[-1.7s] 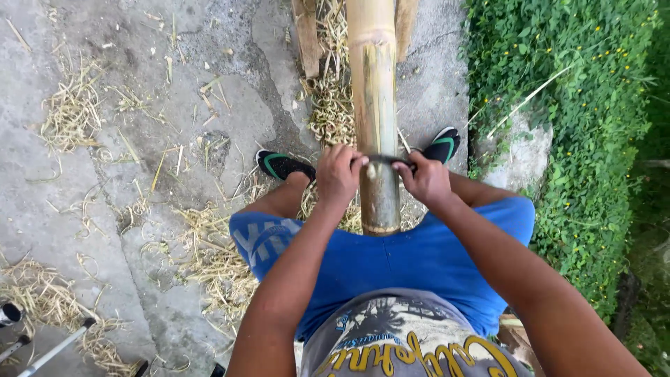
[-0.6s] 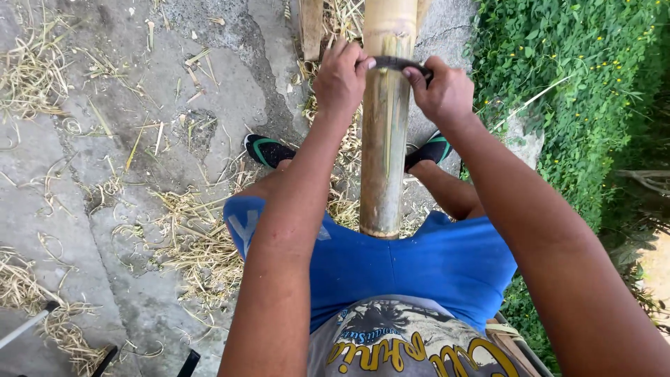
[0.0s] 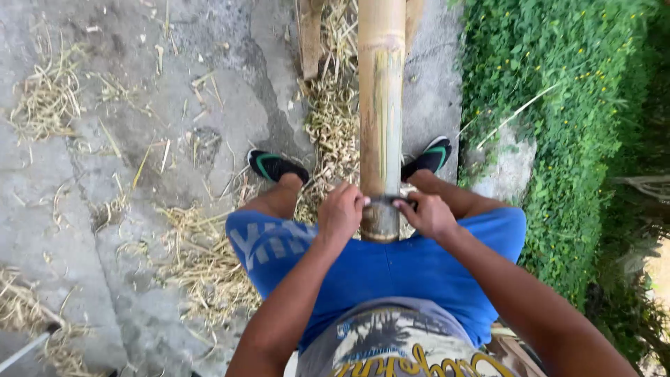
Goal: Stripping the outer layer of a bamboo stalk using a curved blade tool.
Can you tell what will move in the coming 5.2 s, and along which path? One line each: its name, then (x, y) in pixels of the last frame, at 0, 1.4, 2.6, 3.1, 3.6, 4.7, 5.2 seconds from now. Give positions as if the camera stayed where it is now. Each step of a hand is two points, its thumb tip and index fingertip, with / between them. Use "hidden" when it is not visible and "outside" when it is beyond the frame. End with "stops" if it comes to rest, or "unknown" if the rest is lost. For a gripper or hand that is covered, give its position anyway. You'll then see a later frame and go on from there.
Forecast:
curved metal blade tool: (386, 199) (382, 199) (389, 55) (394, 35) (394, 45) (393, 36) (392, 36)
left hand: (366, 187)/(357, 189) (363, 193)/(354, 197) (365, 44)/(357, 43) (371, 28)/(362, 28) (373, 38)/(363, 37) (370, 25)/(360, 28) (371, 29)/(360, 28)
right hand: (398, 191)/(410, 188) (397, 192)/(407, 187) (398, 61)/(405, 77) (403, 42)/(417, 58) (403, 54)/(408, 70) (402, 38)/(416, 54) (398, 43)/(407, 58)

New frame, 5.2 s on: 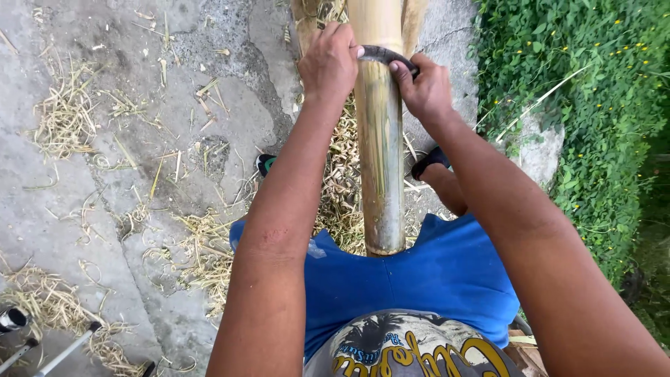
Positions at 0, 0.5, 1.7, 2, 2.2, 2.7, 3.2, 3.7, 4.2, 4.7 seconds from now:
curved metal blade tool: (384, 54) (389, 83) (377, 39) (379, 57) (381, 96) (376, 75) (373, 67) (379, 220) (370, 54) (372, 142)
left hand: (361, 49)/(348, 49) (360, 76)/(353, 80) (348, 40)/(340, 34) (352, 54)/(342, 51) (350, 87)/(343, 96) (350, 71)/(343, 79) (345, 57)/(336, 63) (354, 215)/(346, 221) (347, 54)/(336, 61) (350, 140)/(338, 149)
right hand: (391, 63)/(404, 75) (396, 98)/(410, 110) (387, 51)/(408, 65) (389, 70)/(405, 84) (389, 112)/(405, 123) (388, 86)/(408, 93) (382, 69)/(403, 80) (390, 216)/(397, 210) (381, 63)/(403, 75) (381, 149)/(404, 155)

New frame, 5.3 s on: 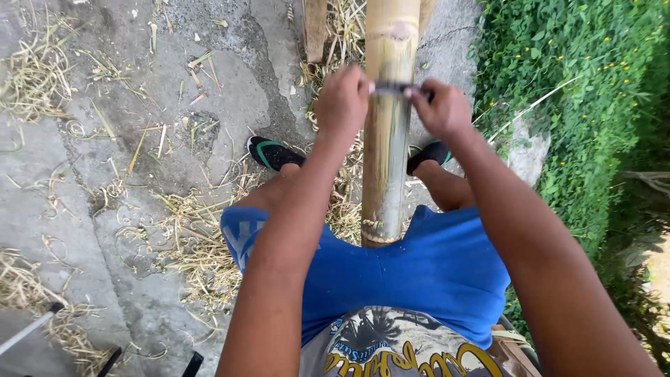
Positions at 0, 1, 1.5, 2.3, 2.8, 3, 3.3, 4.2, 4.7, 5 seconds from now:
curved metal blade tool: (393, 88) (385, 227) (396, 53) (393, 175) (391, 215) (396, 125) (393, 149) (390, 262) (388, 100) (380, 74)
left hand: (368, 84)/(361, 87) (367, 214)/(357, 220) (371, 49)/(362, 51) (370, 171)/(360, 177) (368, 216)/(361, 221) (370, 123)/(363, 129) (369, 144)/(358, 149) (372, 259)/(364, 263) (365, 99)/(357, 100) (353, 69)/(345, 76)
right hand: (407, 94)/(422, 101) (399, 220)/(409, 218) (407, 61)/(423, 69) (402, 179)/(421, 182) (404, 216)/(417, 213) (407, 132)/(426, 140) (400, 156)/(421, 161) (404, 266)/(416, 262) (398, 107)/(418, 114) (395, 77)/(409, 77)

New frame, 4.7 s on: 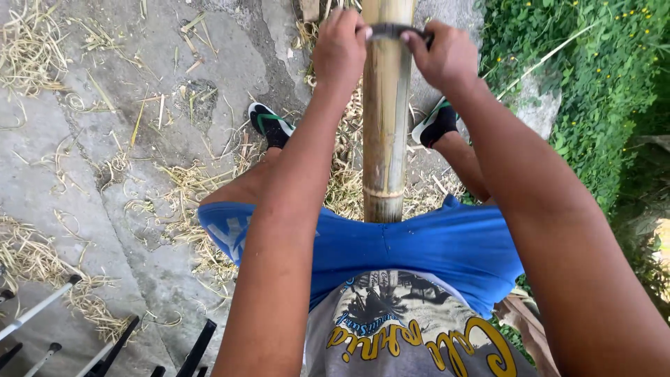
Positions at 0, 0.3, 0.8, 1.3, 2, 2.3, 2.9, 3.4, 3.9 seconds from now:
curved metal blade tool: (393, 29) outside (383, 128) (384, 208) (379, 45) (383, 50) (383, 180) (389, 37) (389, 71)
left hand: (368, 30)/(359, 31) outside/(346, 6) (360, 128)/(349, 134) (363, 208)/(355, 209) (352, 41)/(341, 43) (355, 45)/(344, 49) (363, 183)/(353, 186) (362, 29)/(355, 33) (363, 70)/(354, 74)
right hand: (403, 37)/(425, 45) outside/(415, 0) (390, 136)/(413, 140) (396, 208)/(411, 206) (393, 46)/(413, 48) (394, 54)/(413, 56) (394, 187)/(412, 186) (400, 41)/(419, 49) (396, 78)/(416, 82)

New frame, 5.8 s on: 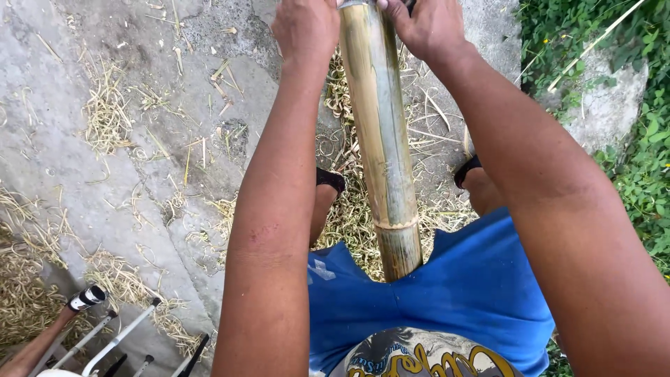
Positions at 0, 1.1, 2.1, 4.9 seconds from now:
curved metal blade tool: (364, 2) (402, 190) (403, 153) (369, 17)
left hand: outside/(316, 3) (376, 192)/(369, 195) (376, 156)/(368, 158) (339, 16)/(326, 22)
right hand: outside (410, 196)/(432, 192) (410, 158)/(435, 157) (383, 21)/(393, 23)

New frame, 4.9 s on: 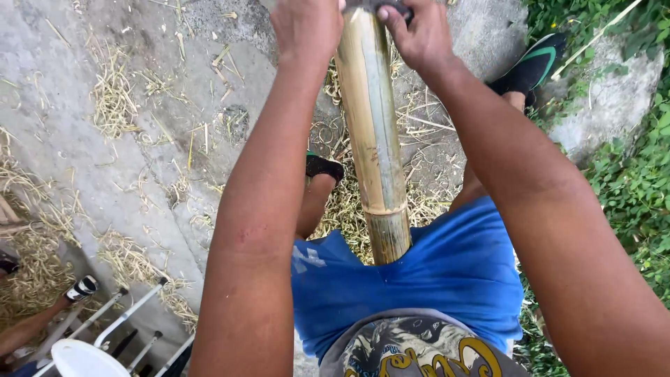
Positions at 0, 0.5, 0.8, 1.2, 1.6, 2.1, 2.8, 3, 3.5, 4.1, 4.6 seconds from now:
curved metal blade tool: (371, 4) (375, 83) (376, 121) (389, 194) (394, 243) (398, 129) outside outside (396, 80) (405, 219) outside
left hand: (339, 4)/(326, 9) (341, 84)/(333, 86) (346, 119)/(338, 121) (360, 202)/(354, 203) (372, 242)/(364, 244) (373, 136)/(368, 135) outside outside (367, 85)/(360, 85) (382, 225)/(377, 225) outside
right hand: (384, 9)/(395, 10) (380, 93)/(403, 99) (385, 125)/(405, 129) (397, 200)/(415, 197) (405, 244)/(419, 239) (410, 135)/(426, 134) outside outside (405, 86)/(414, 96) (417, 214)/(431, 210) (395, 7)/(410, 23)

